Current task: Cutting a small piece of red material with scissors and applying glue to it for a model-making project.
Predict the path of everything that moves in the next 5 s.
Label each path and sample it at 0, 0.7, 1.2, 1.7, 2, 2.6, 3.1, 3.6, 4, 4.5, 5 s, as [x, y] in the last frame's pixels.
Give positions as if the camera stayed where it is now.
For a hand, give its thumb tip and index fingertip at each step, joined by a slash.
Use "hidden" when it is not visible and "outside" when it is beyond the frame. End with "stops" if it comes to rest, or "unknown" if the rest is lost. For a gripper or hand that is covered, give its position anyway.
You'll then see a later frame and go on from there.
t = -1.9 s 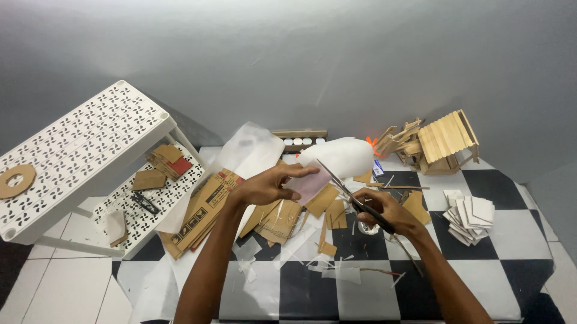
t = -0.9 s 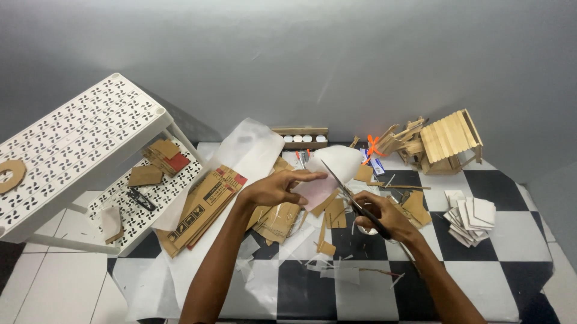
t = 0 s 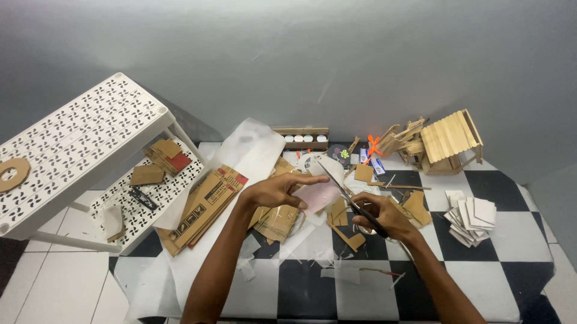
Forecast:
black-handled scissors: [350, 200] [344, 200] [342, 199] [341, 207] [334, 209] [363, 205] [453, 159] [340, 166] [342, 170] [356, 175] [358, 179]
small red and brown cardboard piece: [316, 194] [316, 199] [314, 199] [299, 186] [298, 185] [306, 192] [301, 188] [314, 193] [318, 195] [325, 182] [326, 181]
small translucent white paper piece: [319, 193] [319, 197] [317, 197] [302, 185] [300, 183] [309, 190] [304, 186] [319, 185] [321, 188] [327, 185] [327, 184]
translucent white paper sheet: [326, 168] [319, 173] [315, 171] [311, 170] [325, 164] [354, 154] hidden hidden hidden hidden hidden
left hand: [305, 205]/[327, 175] [304, 209]/[328, 180] [302, 209]/[325, 180] [289, 195]/[306, 166] [288, 197]/[305, 167] [295, 203]/[313, 175] [290, 199]/[309, 172] [304, 204]/[327, 177] [306, 203]/[328, 168] [308, 177]/[296, 158] [315, 183]/[302, 167]
right hand: [353, 221]/[348, 205] [346, 221]/[341, 207] [343, 220]/[339, 208] [340, 226]/[337, 216] [332, 220]/[333, 214] [364, 196]/[357, 194] [465, 175]/[437, 153] [331, 192]/[337, 165] [333, 195]/[337, 171] [338, 192]/[350, 175] [338, 193]/[352, 180]

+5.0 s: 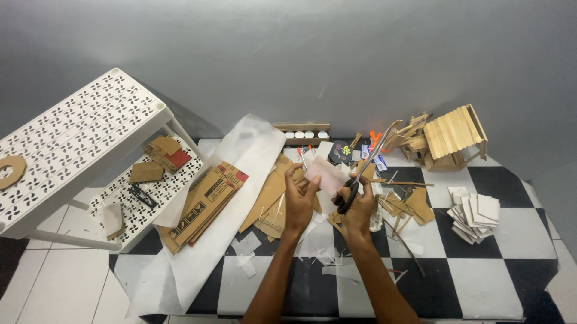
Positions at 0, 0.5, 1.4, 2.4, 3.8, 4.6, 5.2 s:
black-handled scissors: [359, 175] [359, 179] [339, 205] [339, 202] [338, 206] [331, 205] [331, 206]
small red and brown cardboard piece: [326, 177] [327, 175] [302, 152] [306, 163] [306, 163] [299, 164] [300, 166]
small translucent white paper piece: [328, 180] [329, 177] [310, 180] [315, 181] [316, 185] [309, 184] [310, 186]
left hand: [316, 179]/[302, 163] [323, 181]/[318, 168] [305, 165]/[293, 136] [314, 178]/[304, 149] [312, 179]/[301, 149] [305, 178]/[292, 150] [306, 180]/[294, 151]
right hand: [338, 189]/[353, 175] [336, 189]/[352, 178] [337, 231]/[330, 211] [332, 221]/[329, 204] [329, 223]/[329, 207] [323, 222]/[324, 209] [324, 224]/[324, 209]

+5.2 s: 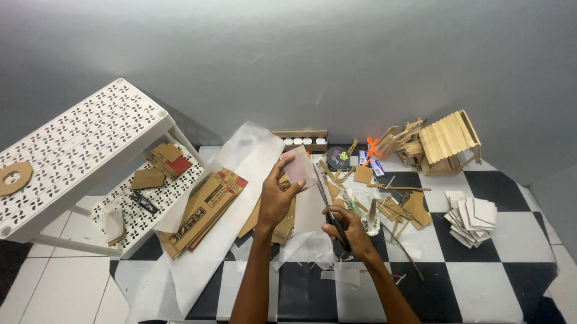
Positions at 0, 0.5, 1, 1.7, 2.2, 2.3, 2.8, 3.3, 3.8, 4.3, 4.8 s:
black-handled scissors: [328, 209] [329, 210] [332, 217] [315, 225] [306, 228] [307, 227] [306, 213] stops
small red and brown cardboard piece: [298, 170] [298, 171] [299, 174] [297, 204] [299, 206] [300, 205] [316, 208] [338, 228] [327, 231] [320, 233] [314, 228]
small translucent white paper piece: [307, 190] [308, 191] [311, 194] [316, 205] [316, 204] [316, 203] [326, 204] [338, 215] [331, 218] [326, 218] [322, 214]
left hand: [303, 184]/[292, 156] [303, 185]/[292, 156] [307, 188]/[295, 158] [304, 217]/[294, 190] [303, 219]/[295, 193] [304, 219]/[296, 193] [321, 226]/[322, 211] [333, 233]/[327, 221] [326, 232]/[325, 223] [320, 234]/[322, 229] [317, 228]/[311, 223]
right hand: [322, 227]/[322, 213] [322, 228]/[322, 214] [325, 231]/[325, 218] [319, 233]/[323, 218] [314, 234]/[318, 214] [316, 233]/[318, 219] [324, 219]/[323, 214] [352, 220]/[352, 212] [335, 223]/[336, 215] [328, 225]/[328, 216] [344, 218]/[345, 213]

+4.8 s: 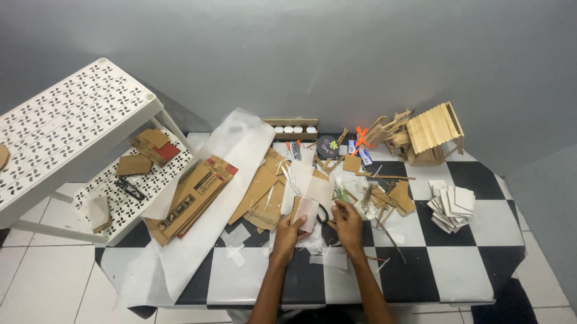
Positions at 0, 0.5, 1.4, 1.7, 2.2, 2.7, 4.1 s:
small red and brown cardboard piece: [305, 216] [298, 209] [295, 186] [313, 155] [312, 143] [309, 156] [318, 186]
green and white glue stick: [341, 190] [339, 190] [328, 184] [324, 171] [337, 161] [326, 166] [354, 195]
left hand: [307, 216]/[302, 211] [308, 220]/[301, 207] [287, 186]/[294, 181] [308, 158]/[314, 152] [307, 153]/[315, 143] [312, 162]/[303, 168] [325, 204]/[319, 194]
right hand: [334, 206]/[335, 201] [337, 201]/[344, 190] [333, 190]/[329, 184] [327, 180]/[322, 171] [330, 166]/[335, 155] [320, 162]/[320, 164] [362, 196]/[355, 186]

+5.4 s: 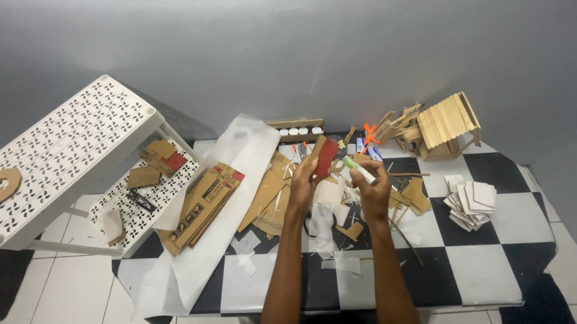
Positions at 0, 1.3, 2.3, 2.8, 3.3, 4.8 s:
small red and brown cardboard piece: [325, 157] [328, 193] [338, 180] [342, 183] [339, 181] [313, 144]
green and white glue stick: [359, 170] [351, 181] [333, 190] [334, 191] [333, 190] [378, 171]
left hand: [319, 162]/[323, 153] [325, 196]/[322, 181] [337, 189]/[338, 184] [338, 191]/[339, 185] [336, 189]/[337, 184] [314, 152]/[293, 139]
right hand: [351, 173]/[357, 165] [344, 184]/[351, 176] [336, 197]/[337, 191] [347, 194]/[337, 198] [341, 197]/[337, 194] [382, 173]/[382, 170]

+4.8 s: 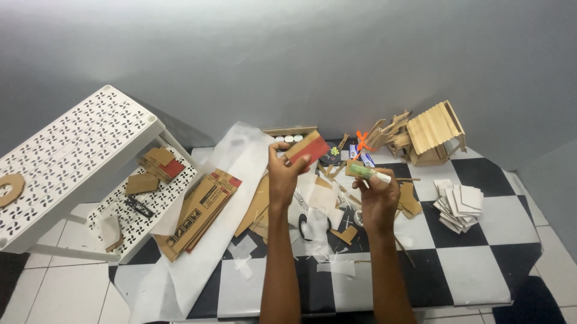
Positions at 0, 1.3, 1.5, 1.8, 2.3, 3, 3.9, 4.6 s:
small red and brown cardboard piece: [307, 149] [324, 195] [326, 192] [325, 193] [326, 194] [323, 192] [322, 194] [326, 198]
green and white glue stick: [370, 174] [338, 187] [343, 183] [342, 187] [345, 185] [343, 190] [338, 190] [353, 184]
left hand: [309, 157]/[288, 145] [320, 193]/[321, 178] [320, 195]/[321, 180] [320, 194]/[321, 178] [319, 197]/[319, 182] [314, 190]/[324, 185] [313, 192]/[325, 184] [312, 194]/[324, 190]
right hand: [373, 176]/[373, 173] [336, 187]/[342, 186] [340, 184]/[346, 182] [339, 187]/[344, 185] [343, 185]/[348, 184] [341, 191]/[346, 189] [336, 189]/[342, 190] [350, 186]/[356, 186]

